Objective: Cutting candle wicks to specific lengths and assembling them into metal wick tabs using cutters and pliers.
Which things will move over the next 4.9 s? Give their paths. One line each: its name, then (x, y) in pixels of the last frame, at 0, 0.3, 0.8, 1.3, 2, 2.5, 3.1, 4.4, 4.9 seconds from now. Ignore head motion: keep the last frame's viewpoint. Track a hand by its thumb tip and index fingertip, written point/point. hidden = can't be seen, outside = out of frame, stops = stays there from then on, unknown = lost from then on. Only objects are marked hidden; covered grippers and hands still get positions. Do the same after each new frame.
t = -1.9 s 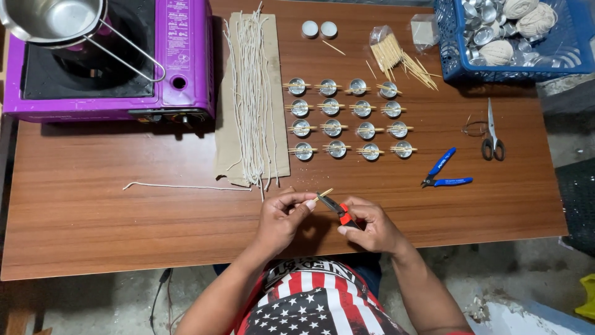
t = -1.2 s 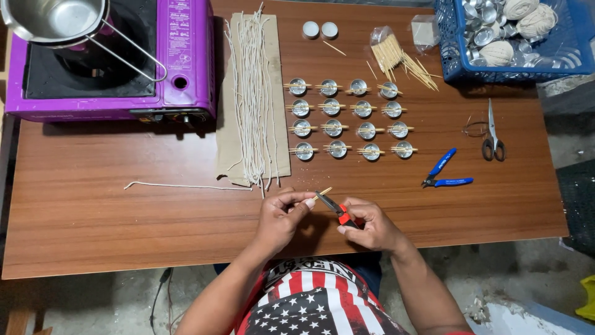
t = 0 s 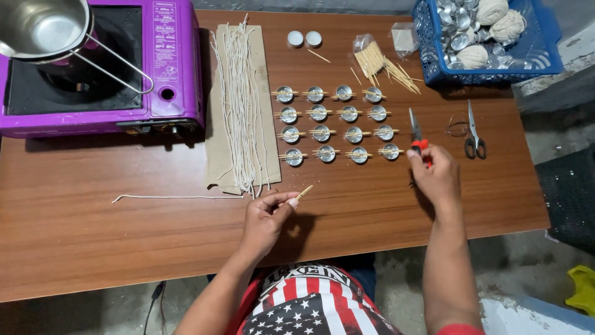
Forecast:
red and black needle-nose pliers: (418, 143) (430, 125) stops
pair of wooden toothpicks: (302, 194) (306, 196) (306, 192) (321, 200) (311, 203) (310, 205) (313, 206) (320, 188) (318, 190)
short white wick piece: hidden hidden hidden hidden hidden hidden hidden (281, 196) (289, 188)
left hand: (298, 202)/(300, 192) (301, 205)/(303, 194) (300, 204)/(302, 194) (303, 206)/(309, 203) (309, 204)/(310, 199) (310, 208)/(310, 204) (311, 210)/(312, 207) (282, 204)/(276, 203) (286, 193)/(283, 193)
right hand: (411, 159)/(420, 163) (423, 134)/(432, 138) (428, 132)/(439, 127) (328, 194)/(324, 195) (324, 203)/(321, 201) (322, 209)/(319, 203) (321, 208)/(319, 204) (325, 188)/(322, 186) (324, 189)/(320, 187)

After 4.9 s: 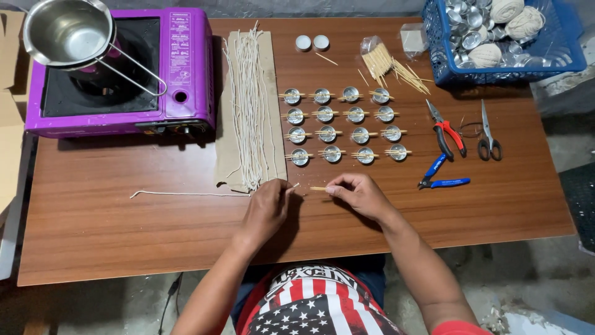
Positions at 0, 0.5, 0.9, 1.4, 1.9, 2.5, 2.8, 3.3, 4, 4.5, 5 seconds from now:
pair of wooden toothpicks: (323, 189) (317, 188) (315, 190) (314, 193) (314, 198) (314, 201) (314, 201) (313, 202) (314, 192) stops
short white wick piece: (295, 186) (302, 186) (303, 189) (303, 192) (306, 198) (312, 201) (312, 202) (314, 202) (315, 192) stops
left hand: (292, 191)/(289, 192) (299, 188)/(302, 183) (302, 191)/(299, 181) (303, 196)/(298, 186) (307, 205)/(302, 194) (309, 204)/(306, 191) (309, 205)/(302, 192) (310, 204)/(301, 192) (303, 190)/(306, 181) (306, 191)/(307, 190) (305, 190)/(307, 190)
right hand: (328, 188)/(325, 186) (322, 189)/(321, 190) (321, 191)/(320, 191) (321, 194)/(320, 194) (317, 198)/(318, 198) (315, 201)/(315, 200) (317, 201)/(318, 202) (318, 201)/(318, 202) (320, 192)/(321, 194) (324, 191)/(323, 188) (324, 191)/(321, 187)

